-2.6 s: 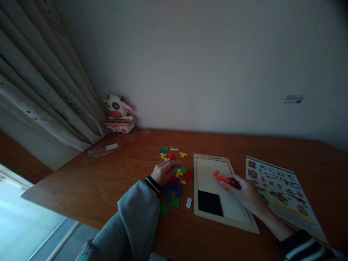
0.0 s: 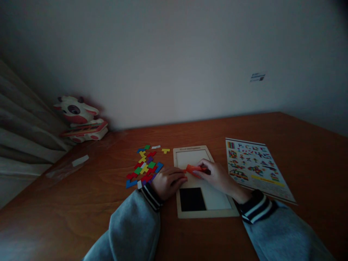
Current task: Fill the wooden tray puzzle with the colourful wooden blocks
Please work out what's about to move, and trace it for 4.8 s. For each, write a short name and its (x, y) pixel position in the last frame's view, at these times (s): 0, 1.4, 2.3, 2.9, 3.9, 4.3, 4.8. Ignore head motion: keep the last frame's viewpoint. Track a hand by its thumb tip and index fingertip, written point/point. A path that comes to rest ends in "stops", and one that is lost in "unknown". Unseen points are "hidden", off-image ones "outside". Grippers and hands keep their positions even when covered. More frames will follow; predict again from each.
orange notched block: (195, 169) (199, 163) (194, 161) (187, 162) (188, 163) (196, 160) (195, 166)
left hand: (185, 180)/(187, 177) (178, 169)/(177, 164) (177, 170)/(180, 165) (178, 173)/(183, 166) (179, 176)/(184, 165) stops
right hand: (194, 171)/(196, 171) (195, 168)/(197, 172) (192, 173)/(187, 167) (183, 181)/(181, 169) (186, 178)/(184, 170) (192, 167)/(190, 164) (191, 173)/(189, 171)

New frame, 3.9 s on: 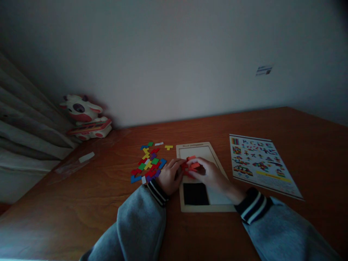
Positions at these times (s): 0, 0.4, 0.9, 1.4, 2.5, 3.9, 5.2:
orange notched block: (191, 159) (199, 156) (198, 162) (201, 168) hidden (193, 159) (194, 158)
left hand: (183, 172)/(187, 161) (183, 171)/(187, 161) (183, 172)/(187, 161) (184, 171)/(187, 161) (183, 170)/(187, 161) (179, 165)/(182, 161) (189, 181)/(192, 178)
right hand: (189, 173)/(187, 165) (196, 163)/(194, 160) (194, 168)/(192, 166) (193, 172)/(197, 172) (189, 182)/(187, 169) (193, 171)/(188, 166) (193, 169)/(189, 164)

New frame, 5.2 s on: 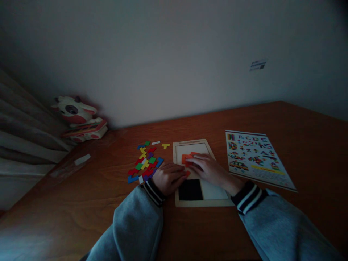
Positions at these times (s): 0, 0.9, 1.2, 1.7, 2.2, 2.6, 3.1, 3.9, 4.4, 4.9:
orange notched block: (186, 174) (185, 175) (185, 174) (182, 176) (180, 179) stops
orange puzzle block: (185, 159) (184, 160) (184, 160) (184, 160) (181, 164) (183, 166) stops
left hand: (185, 178)/(189, 175) (182, 176)/(185, 174) (180, 180)/(185, 175) (180, 181)/(182, 176) (178, 175)/(181, 174) (178, 175)/(183, 169) (176, 172)/(181, 166) (171, 172)/(178, 170) (171, 172)/(179, 168) (171, 173)/(180, 168)
right hand: (190, 167)/(185, 162) (189, 168)/(184, 164) (189, 169)/(183, 163) (189, 169)/(184, 163) (186, 173)/(180, 167) (187, 169)/(181, 161) (189, 169)/(183, 165) (189, 175)/(182, 172) stops

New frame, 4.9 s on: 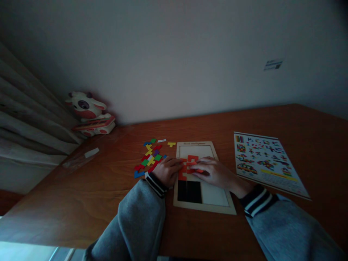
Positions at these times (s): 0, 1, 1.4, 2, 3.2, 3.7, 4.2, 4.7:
orange notched block: hidden hidden hidden hidden (177, 160) (176, 165) (173, 157) (171, 156)
black bar block: (199, 192) (199, 192) (199, 192) (199, 192) (199, 192) (198, 193) (201, 185) (181, 152)
left hand: (177, 170)/(185, 167) (177, 173)/(188, 165) (177, 175)/(187, 176) (164, 161)/(170, 155) (176, 163)/(175, 167) (177, 164)/(174, 169) (172, 159)/(170, 164) (170, 157)/(168, 163)
right hand: (194, 173)/(189, 170) (194, 173)/(189, 167) (194, 173)/(188, 166) (200, 163)/(193, 159) (195, 182)/(197, 174) (199, 198)/(199, 184) (199, 193)/(200, 187) (184, 148)/(181, 146)

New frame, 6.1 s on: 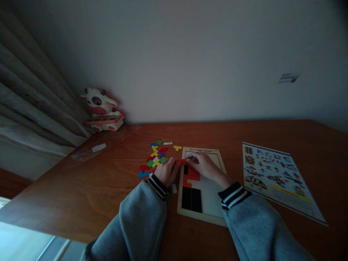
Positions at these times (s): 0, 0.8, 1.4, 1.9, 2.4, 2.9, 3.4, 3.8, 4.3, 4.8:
orange notched block: hidden (203, 166) (201, 166) (202, 166) (202, 163) (205, 168) (206, 168) (207, 170) (215, 174) (220, 183)
orange notched block: (182, 162) (185, 167) (185, 167) (185, 166) (187, 171) (186, 168) (185, 168) (191, 169) (196, 169) (206, 185)
left hand: (179, 163)/(176, 169) (183, 169)/(180, 173) (183, 168)/(180, 172) (183, 168)/(182, 170) (186, 171)/(189, 169) (186, 171)/(186, 165) (186, 170)/(188, 166) (188, 172)/(193, 170) (195, 176)/(196, 168) (203, 194)/(209, 189)
right hand: (187, 161)/(186, 160) (199, 180)/(198, 169) (198, 180)/(195, 174) (203, 167)/(198, 163) (205, 167)/(200, 162) (205, 172)/(205, 167) (205, 175)/(205, 170) (207, 176)/(201, 167) (202, 170)/(198, 165) (213, 178)/(207, 170)

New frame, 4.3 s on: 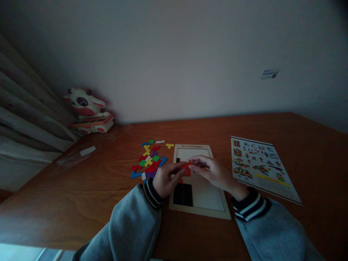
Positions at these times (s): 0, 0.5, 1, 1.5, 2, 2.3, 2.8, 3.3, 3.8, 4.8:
orange notched block: (204, 168) (210, 177) (204, 172) (201, 172) (201, 173) (199, 171) (198, 168) (197, 168) (198, 168) (202, 177)
orange notched block: (186, 165) (196, 179) (202, 181) (201, 181) (198, 177) (196, 174) (192, 171) (191, 170) (191, 170) (195, 178)
left hand: (185, 172)/(187, 164) (194, 188)/(199, 183) (198, 198)/(202, 188) (195, 191)/(199, 182) (185, 178)/(189, 174) (186, 179)/(190, 175) (186, 180)/(189, 175) (186, 180)/(189, 174) (185, 177)/(189, 173) (177, 177)/(188, 174)
right hand: (192, 165)/(188, 161) (203, 172)/(197, 166) (204, 176)/(203, 170) (200, 178)/(201, 170) (199, 184)/(196, 171) (197, 179)/(194, 168) (196, 175)/(193, 165) (195, 174)/(192, 164) (195, 176)/(192, 165) (204, 182)/(196, 175)

